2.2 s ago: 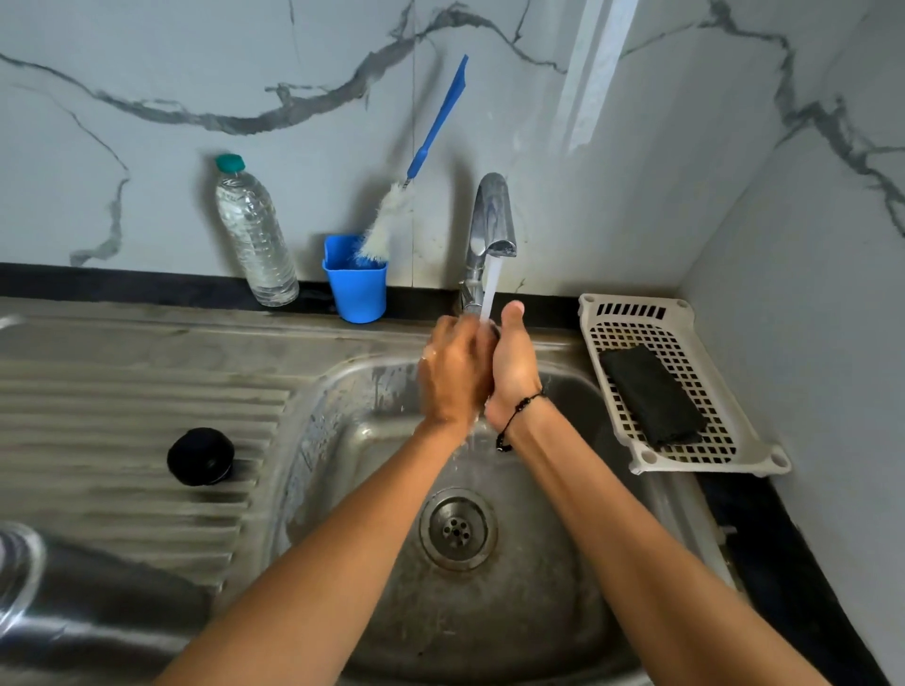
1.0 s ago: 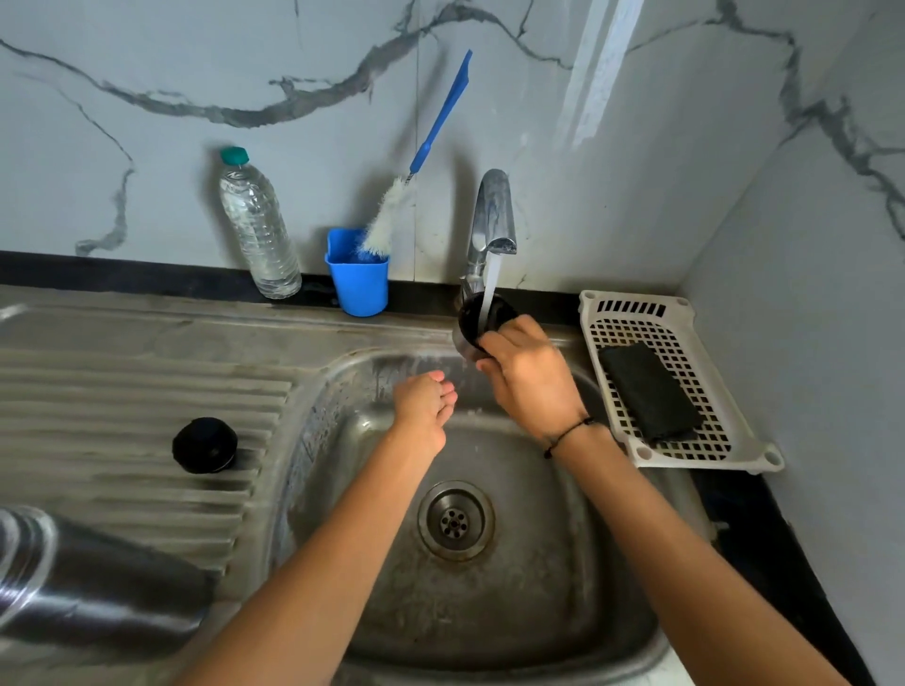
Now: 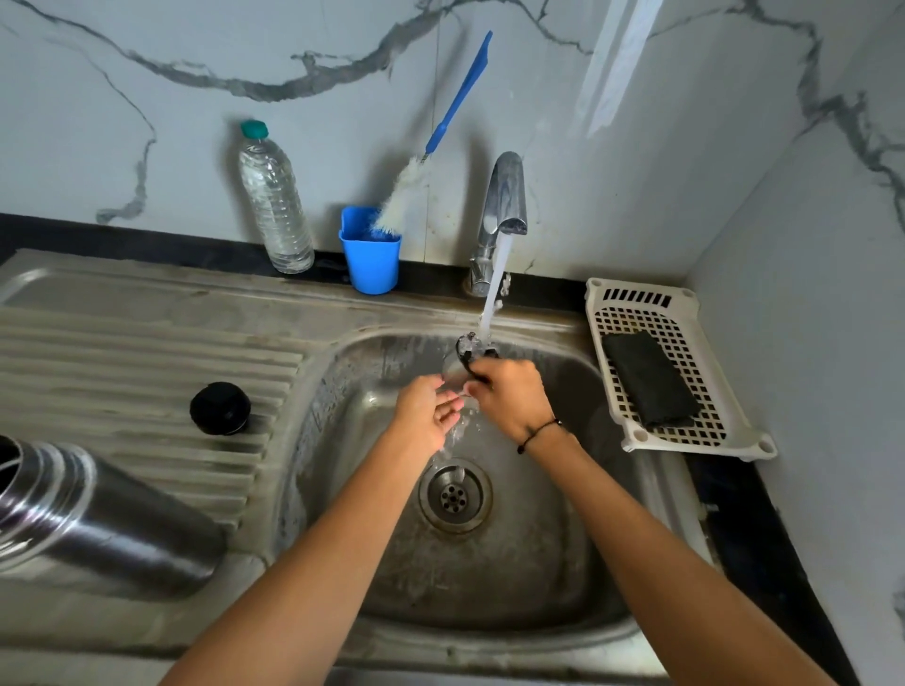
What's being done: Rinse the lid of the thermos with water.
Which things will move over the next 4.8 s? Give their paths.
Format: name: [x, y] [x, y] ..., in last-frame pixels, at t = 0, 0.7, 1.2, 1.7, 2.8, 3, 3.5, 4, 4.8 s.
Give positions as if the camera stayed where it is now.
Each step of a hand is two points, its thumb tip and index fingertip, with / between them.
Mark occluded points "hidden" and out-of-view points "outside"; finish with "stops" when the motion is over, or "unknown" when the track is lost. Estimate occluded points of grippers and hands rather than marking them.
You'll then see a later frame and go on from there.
steel cup-shaped thermos lid: [468, 362] [469, 376] [456, 367] [387, 362] [292, 327] stops
black thermos stopper: [221, 409] [221, 409] [221, 409] [221, 409] [221, 409] [221, 409] [229, 407] [436, 369] [478, 352]
left hand: [443, 387]/[455, 382] [453, 405]/[463, 388] [452, 355]/[454, 369] [403, 368]/[361, 339] [291, 385]/[280, 355] [275, 427]/[253, 378] [279, 464]/[248, 407] [414, 373]/[408, 350] [474, 327]/[489, 328]
right hand: [472, 383]/[469, 381] [484, 382]/[471, 375] [466, 390]/[464, 367] [379, 413]/[395, 335] [303, 340]/[301, 280] [269, 393]/[241, 352] [235, 424]/[215, 386] [430, 393]/[432, 347] [465, 359]/[472, 322]

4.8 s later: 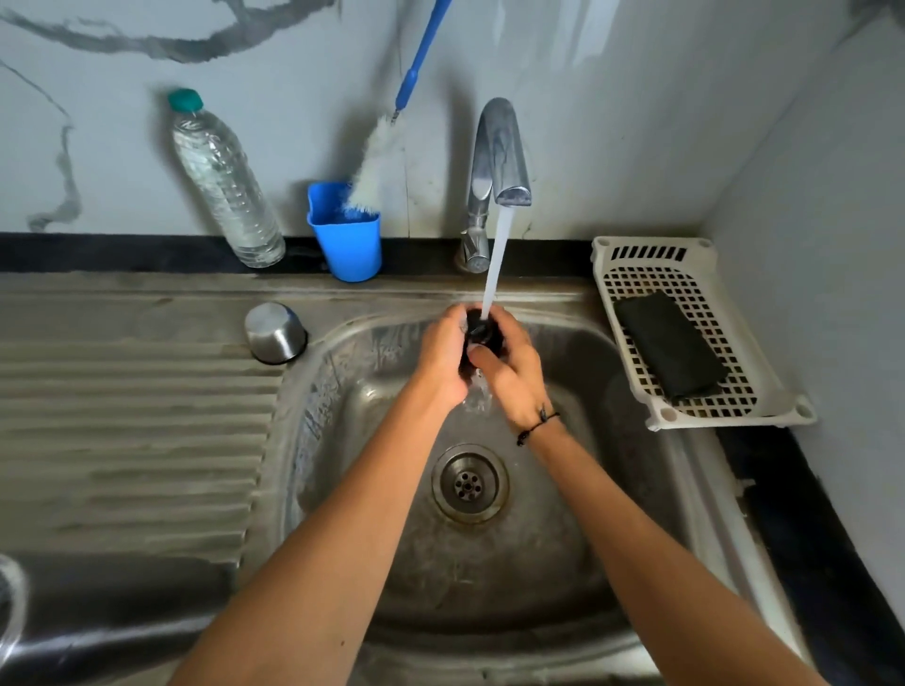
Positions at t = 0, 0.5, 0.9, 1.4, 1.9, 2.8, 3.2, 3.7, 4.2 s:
black thermos stopper: [481, 339] [468, 315] [469, 320] [470, 327] [478, 321] [495, 309] [477, 306] [482, 311] [470, 317]
left hand: [474, 310]/[491, 311] [477, 313]/[483, 300] [476, 305]/[496, 306] [459, 307]/[478, 306] [472, 294]/[467, 275] [465, 262]/[461, 291] [456, 264]/[470, 308] [449, 270]/[465, 313] [461, 285]/[477, 319]
right hand: [468, 350]/[471, 306] [485, 303]/[468, 308] [484, 299]/[470, 315] [471, 287]/[470, 288] [480, 293]/[481, 291] [494, 278]/[482, 312] [497, 273]/[491, 290] [484, 265]/[473, 297] [473, 286]/[480, 290]

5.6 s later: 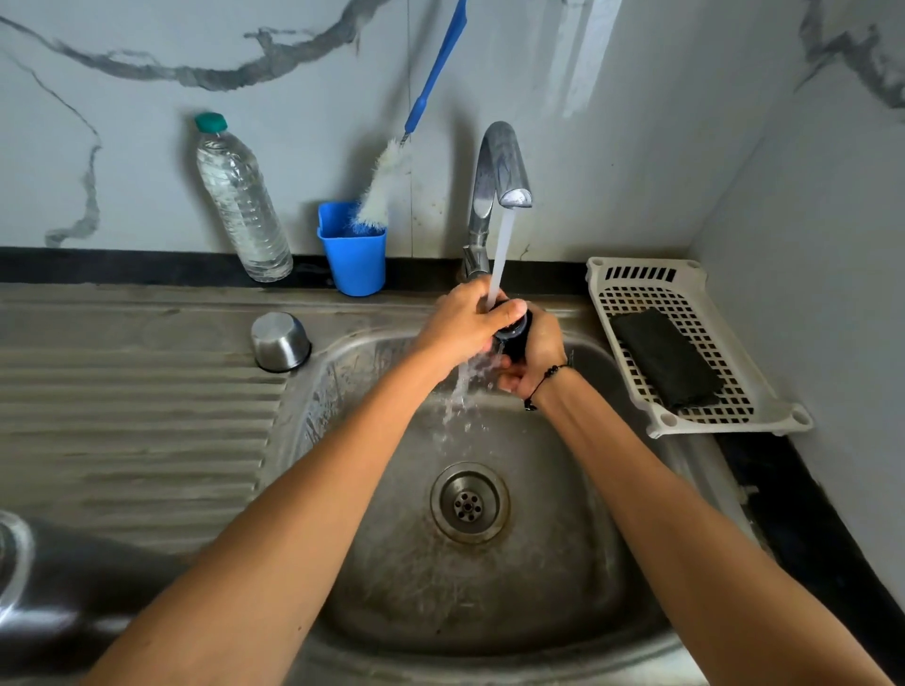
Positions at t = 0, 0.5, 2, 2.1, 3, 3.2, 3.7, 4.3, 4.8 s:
black thermos stopper: [512, 330] [501, 330] [489, 355] [501, 335] [476, 323] [489, 322] [490, 316] [473, 349] [473, 343]
left hand: [523, 299]/[507, 307] [493, 330]/[502, 311] [441, 363]/[451, 336] [443, 357]/[450, 333] [443, 343]/[451, 334] [443, 345]/[450, 331] [447, 353]/[455, 344] [448, 330]/[463, 346] [485, 346]/[470, 310]
right hand: [519, 306]/[490, 329] [512, 309]/[482, 330] [472, 353]/[489, 340] [479, 334]/[497, 321] [458, 317]/[474, 315] [472, 312]/[490, 304] [469, 311]/[486, 308] [471, 369]/[480, 332] [487, 375]/[493, 336]

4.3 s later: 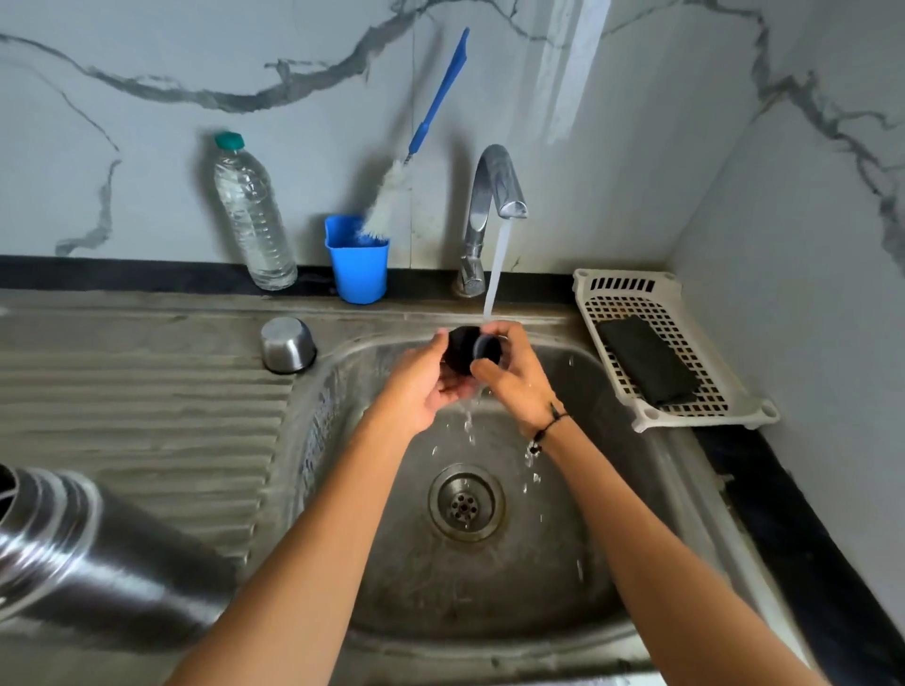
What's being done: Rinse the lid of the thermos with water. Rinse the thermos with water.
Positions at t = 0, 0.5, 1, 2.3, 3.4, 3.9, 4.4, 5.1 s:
black thermos stopper: [472, 349] [471, 345] [487, 346] [392, 371] [252, 400] stops
steel thermos body: [103, 556] [103, 556] [103, 556] [103, 556] [103, 556] [103, 556] [129, 537] [547, 410]
left hand: [449, 331]/[463, 346] [484, 346]/[469, 314] [471, 375]/[458, 333] [387, 396]/[378, 337] [274, 460]/[236, 407] outside [120, 682]/[85, 649] [533, 410]/[504, 386]
right hand: [471, 366]/[479, 333] [485, 373]/[490, 337] [492, 345]/[492, 318] [388, 406]/[378, 347] [277, 418]/[264, 356] [211, 587]/[180, 491] [149, 642]/[156, 511] [514, 424]/[537, 393]

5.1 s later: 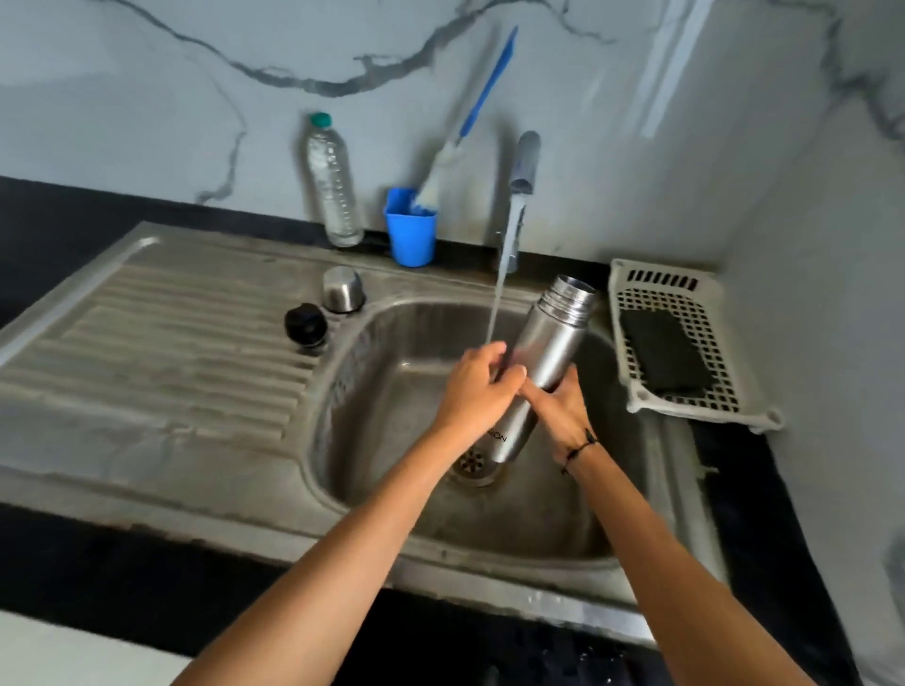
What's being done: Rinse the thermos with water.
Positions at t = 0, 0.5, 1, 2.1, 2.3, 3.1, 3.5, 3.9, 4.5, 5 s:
steel thermos body: [536, 371] [512, 361] [508, 363] [496, 363] [504, 366] [499, 361] [497, 366] [498, 360] [499, 353] [498, 363]
left hand: [520, 366]/[504, 346] [543, 289]/[522, 297] [526, 291]/[529, 298] [517, 294]/[505, 300] [525, 296]/[502, 302] [517, 291]/[504, 297] [506, 293]/[493, 302] [523, 288]/[524, 296] [518, 281]/[524, 290] [523, 297]/[502, 300]
right hand: [505, 378]/[536, 359] [482, 363]/[519, 356] [497, 369]/[488, 357] [467, 371]/[496, 351] [469, 372]/[510, 351] [479, 356]/[486, 345] [466, 367]/[500, 348] [485, 363]/[473, 370] [488, 355]/[463, 368] [466, 375]/[506, 348]

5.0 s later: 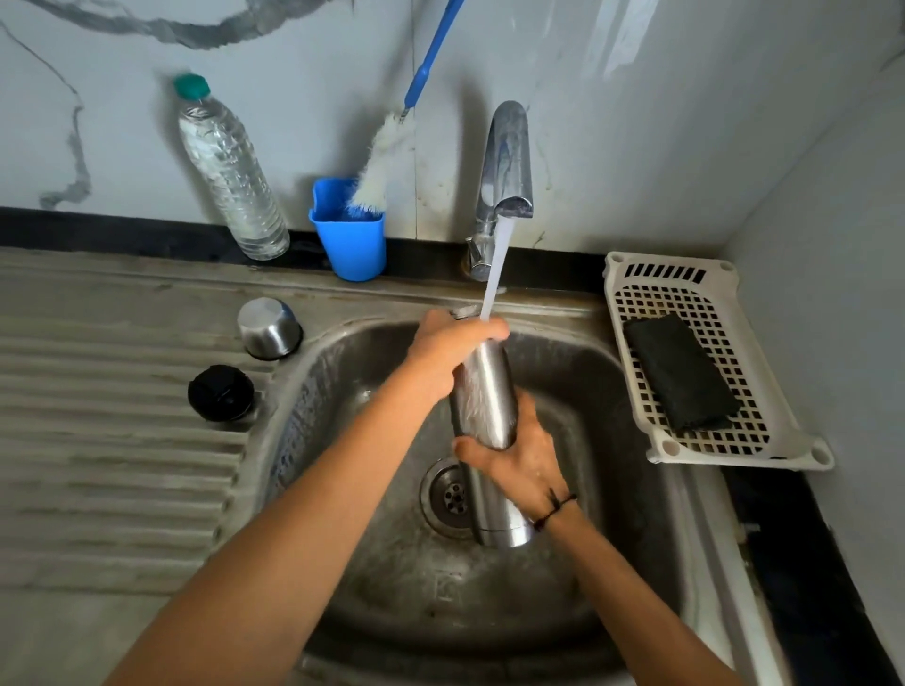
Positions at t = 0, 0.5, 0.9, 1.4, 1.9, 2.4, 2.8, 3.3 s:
steel thermos body: [489, 426] [497, 439] [497, 389] [510, 373] [487, 387] [495, 352] [494, 363] [496, 354]
left hand: [511, 326]/[483, 326] [508, 296]/[514, 319] [514, 394]/[479, 338] [523, 397]/[493, 341] [481, 278]/[460, 259] [484, 325]/[468, 303] [501, 325]/[457, 270] [513, 414]/[468, 346]
right hand: [449, 441]/[493, 390] [493, 443]/[447, 442] [517, 345]/[468, 358] [527, 335]/[480, 354] [515, 341]/[468, 366] [492, 324]/[502, 326] [504, 324]/[496, 312] [516, 316]/[500, 312]

